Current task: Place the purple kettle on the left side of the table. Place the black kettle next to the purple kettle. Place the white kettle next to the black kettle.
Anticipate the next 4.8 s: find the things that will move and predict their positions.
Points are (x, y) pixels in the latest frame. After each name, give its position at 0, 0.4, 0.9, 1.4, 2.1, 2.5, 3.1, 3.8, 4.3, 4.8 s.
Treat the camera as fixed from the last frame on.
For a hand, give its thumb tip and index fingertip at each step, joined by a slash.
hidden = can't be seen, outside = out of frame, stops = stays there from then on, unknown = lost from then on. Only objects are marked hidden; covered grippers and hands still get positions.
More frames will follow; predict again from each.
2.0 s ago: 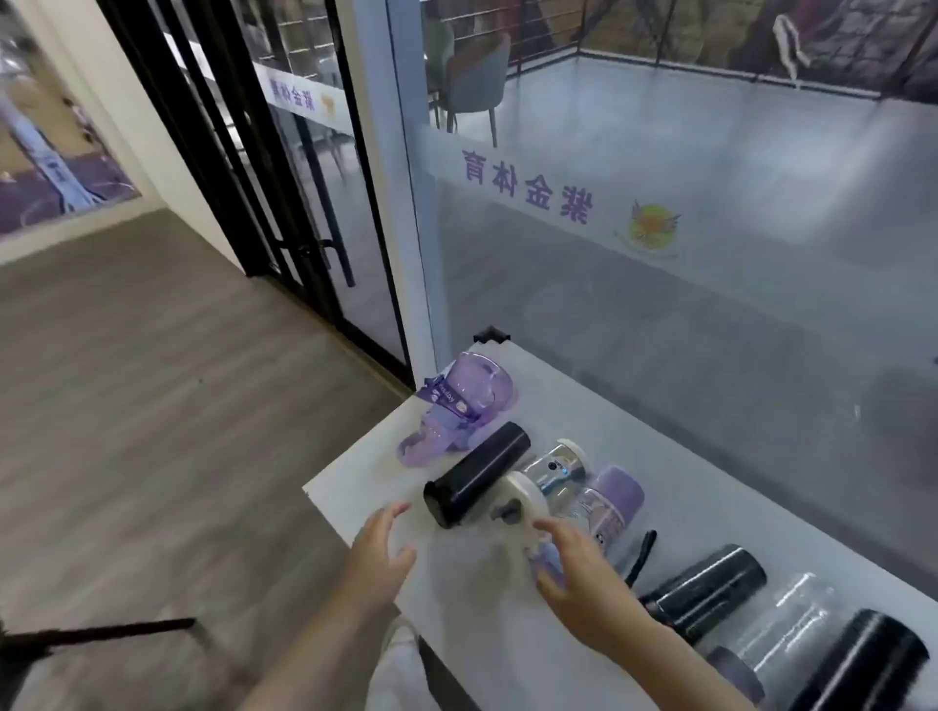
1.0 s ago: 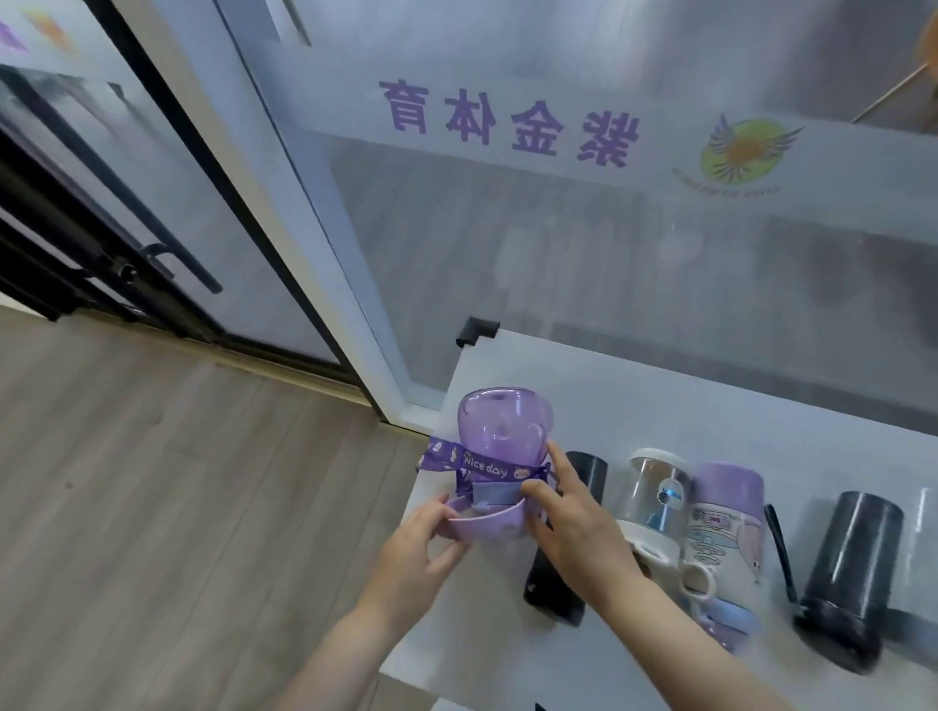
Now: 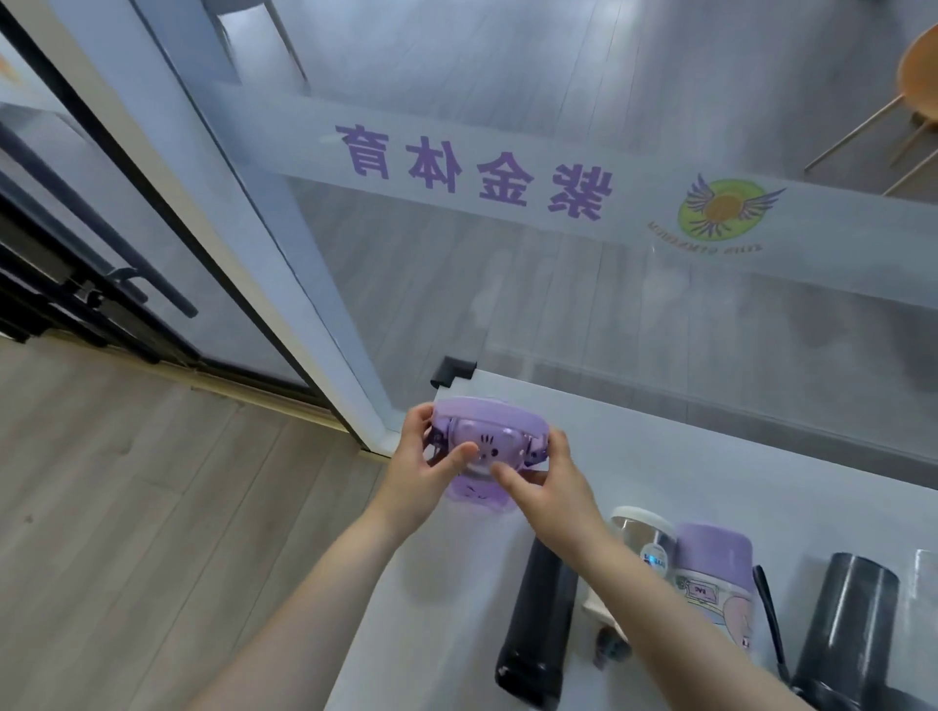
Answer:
purple cartoon-face bottle with strap: (487, 452) (490, 381) stops
black flip-lid bottle: (541, 619) (541, 619) (541, 619) (541, 619) (531, 601) (584, 504) (581, 397) (577, 387) stops
left hand: (476, 448)/(451, 415) (483, 365)/(463, 345) (479, 366)/(455, 335) (447, 507)/(436, 467) (424, 605)/(424, 555) (421, 609)/(422, 559) (421, 611)/(422, 559) (435, 610)/(428, 555) (526, 606)/(521, 555) (529, 605)/(521, 553)
right hand: (490, 468)/(519, 429) (500, 381)/(526, 354) (499, 388)/(529, 344) (548, 557)/(536, 504) (555, 682)/(517, 603) (555, 534)/(582, 491) (556, 413)/(587, 380) (634, 518)/(608, 460) (667, 622)/(599, 557) (636, 623)/(610, 537)

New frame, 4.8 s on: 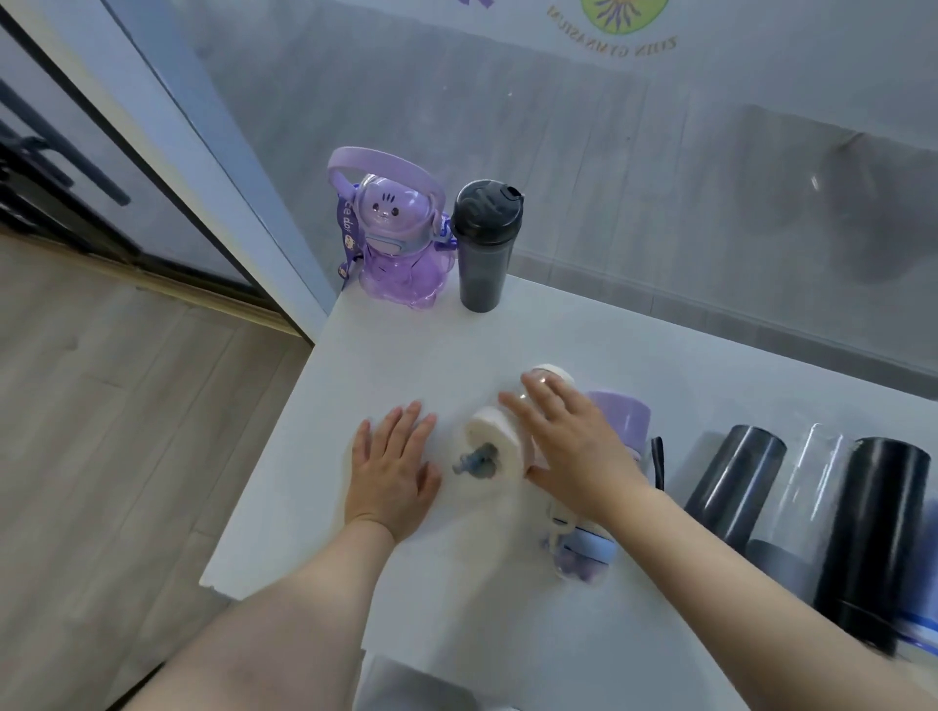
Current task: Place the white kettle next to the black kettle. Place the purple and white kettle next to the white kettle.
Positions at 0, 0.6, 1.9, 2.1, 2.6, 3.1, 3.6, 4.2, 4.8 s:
white straw cup with ring handle: (513, 428) (557, 331) (551, 271) (553, 270) (568, 287) stops
purple and white cartoon bottle: (601, 484) (601, 484) (601, 484) (601, 484) (601, 484) (601, 484) (592, 492) (553, 480) (609, 473)
right hand: (526, 480)/(508, 399) (530, 361)/(557, 321) (548, 346)/(598, 298) (516, 307)/(568, 269) (537, 317)/(587, 284) (617, 455)/(574, 400) (592, 547)/(562, 473) (536, 524)/(560, 434) (571, 499)/(602, 433)

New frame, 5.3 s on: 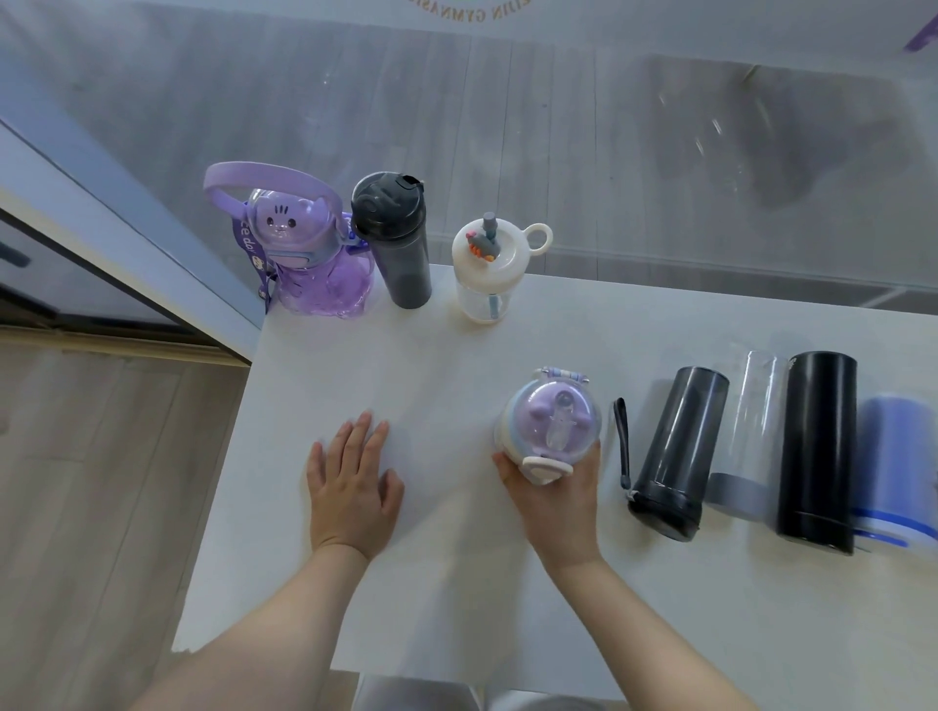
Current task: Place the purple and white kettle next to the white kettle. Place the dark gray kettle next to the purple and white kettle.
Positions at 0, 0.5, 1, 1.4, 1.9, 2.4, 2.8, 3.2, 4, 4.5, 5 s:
purple and white cartoon bottle: (550, 425) (581, 365) (594, 280) stops
dark gray bottle with wrist strap: (679, 452) (679, 452) (679, 452) (679, 452) (679, 452) (679, 452) (679, 452) (710, 456) (801, 468) (746, 429) (718, 326)
left hand: (386, 475)/(381, 429) (387, 474)/(381, 428) (386, 475)/(382, 428) (385, 475)/(381, 428) (386, 479)/(382, 431) (421, 488)/(409, 440) (592, 501)/(585, 453) (689, 537)/(681, 479) (793, 482)/(765, 437) (676, 458)/(642, 419) (552, 467)/(532, 426)
right hand: (498, 460)/(560, 412) (529, 396)/(566, 371) (545, 316)/(596, 293) (548, 301)/(594, 282) (577, 344)/(627, 307) (710, 484)/(677, 428) (726, 546)/(687, 465) (708, 567)/(694, 467) (802, 525)/(780, 435) (708, 465)/(747, 402) (686, 360)/(722, 306)

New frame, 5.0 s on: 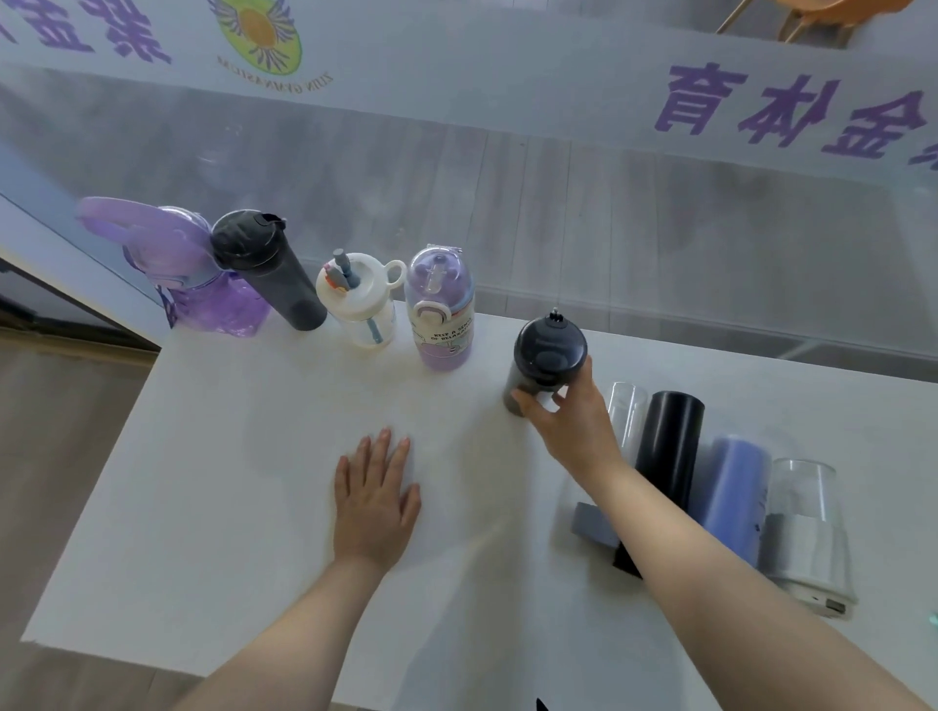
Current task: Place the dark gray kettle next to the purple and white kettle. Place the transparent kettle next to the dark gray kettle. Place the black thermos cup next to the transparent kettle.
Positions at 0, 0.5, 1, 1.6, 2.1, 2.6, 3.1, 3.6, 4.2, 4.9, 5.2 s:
dark gray bottle with wrist strap: (544, 362) (540, 321) stops
transparent bottle with gray cap: (614, 457) (614, 457) (614, 457) (614, 457) (617, 473) (640, 511) (654, 442) (619, 349) (609, 327) stops
black thermos with gold markings: (661, 472) (661, 472) (661, 472) (661, 472) (661, 472) (661, 472) (661, 472) (661, 472) (661, 472) (661, 472) (672, 489)
left hand: (409, 487)/(402, 447) (406, 491)/(403, 447) (405, 488)/(402, 445) (599, 514)/(566, 470) (620, 540)/(582, 490) (640, 559)/(612, 500) (574, 512)/(539, 454) (531, 521)/(518, 476) (526, 522)/(520, 474) (611, 574)/(604, 511) (666, 596)/(658, 518)
right hand: (517, 392)/(551, 344) (513, 350)/(546, 307) (549, 393)/(590, 346) (653, 544)/(646, 493) (670, 570)/(657, 525) (666, 538)/(658, 466) (639, 474)/(656, 415) (603, 378)/(622, 340) (596, 380)/(635, 336) (694, 564)/(716, 485) (682, 594)/(709, 494)

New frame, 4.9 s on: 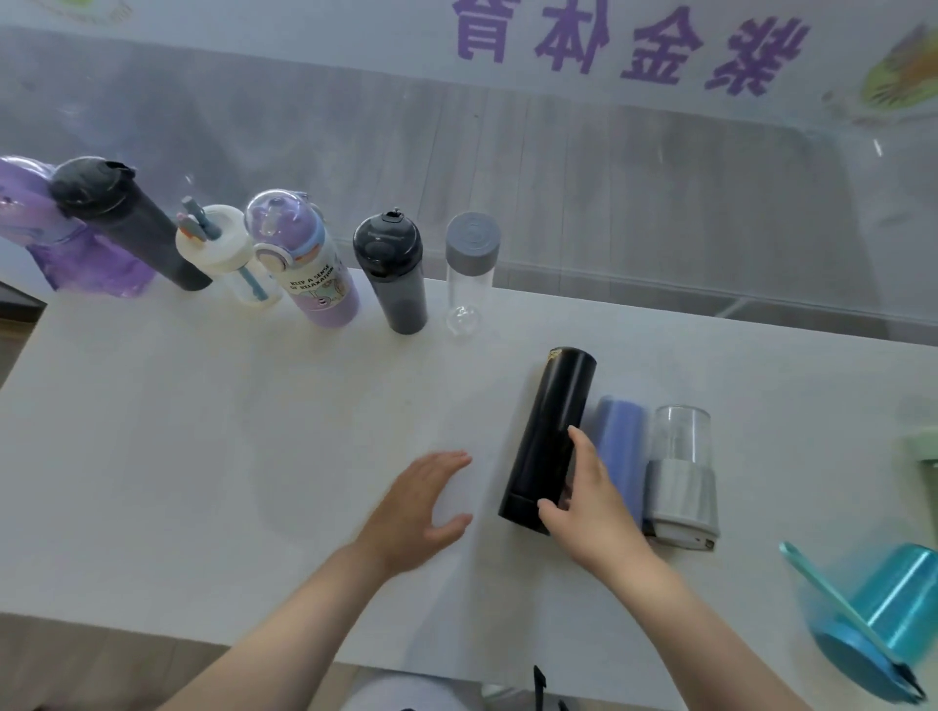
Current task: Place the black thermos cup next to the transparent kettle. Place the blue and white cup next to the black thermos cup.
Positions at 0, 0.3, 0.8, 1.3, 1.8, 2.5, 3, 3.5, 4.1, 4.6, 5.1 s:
black thermos with gold markings: (548, 437) (545, 436) (546, 464) (559, 428) (553, 360) (558, 321) (555, 274) stops
blue and white cup: (619, 457) (619, 457) (619, 457) (619, 457) (619, 457) (619, 457) (619, 457) (619, 457) (584, 488) (574, 462) (634, 403)
left hand: (466, 511)/(467, 454) (517, 530)/(517, 458) (530, 522)/(525, 460) (555, 411)/(531, 421) (561, 322)/(515, 359) (475, 489)/(442, 404) (479, 499)/(442, 406) (481, 472)/(443, 407) (450, 459)/(441, 418) stops
right hand: (541, 498)/(569, 424) (521, 524)/(560, 432) (545, 524)/(559, 439) (549, 491)/(576, 406) (522, 401)/(556, 351) (536, 361)/(562, 327) (533, 312)/(559, 276) (569, 385)/(573, 340) (628, 525)/(573, 486) (579, 497)/(584, 417) (589, 432)/(605, 413)

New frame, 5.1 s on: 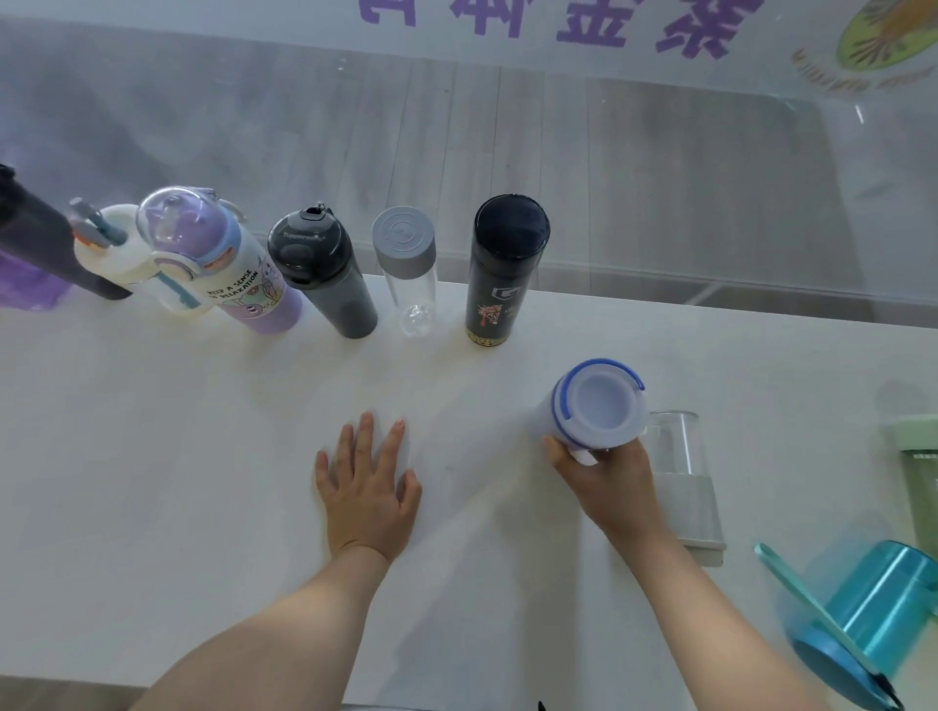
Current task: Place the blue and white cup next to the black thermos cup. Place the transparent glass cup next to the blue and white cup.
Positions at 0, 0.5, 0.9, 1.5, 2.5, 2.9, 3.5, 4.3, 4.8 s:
blue and white cup: (595, 412) (589, 311) (590, 279) (582, 286) stops
glass cup with gray sleeve and lid: (683, 487) (683, 487) (683, 487) (683, 487) (735, 540) (722, 531) (832, 490) (802, 391) (766, 319)
left hand: (404, 474)/(394, 425) (403, 474)/(394, 426) (403, 475)/(394, 426) (405, 477)/(395, 428) (545, 541)/(522, 490) stops
right hand: (548, 444)/(568, 420) (552, 348)/(584, 320) (550, 324)/(585, 293) (658, 436)/(638, 387) (693, 532)/(638, 467) (673, 530)/(639, 473) (694, 492)/(696, 441) (667, 402)/(716, 346) (652, 341)/(697, 290)

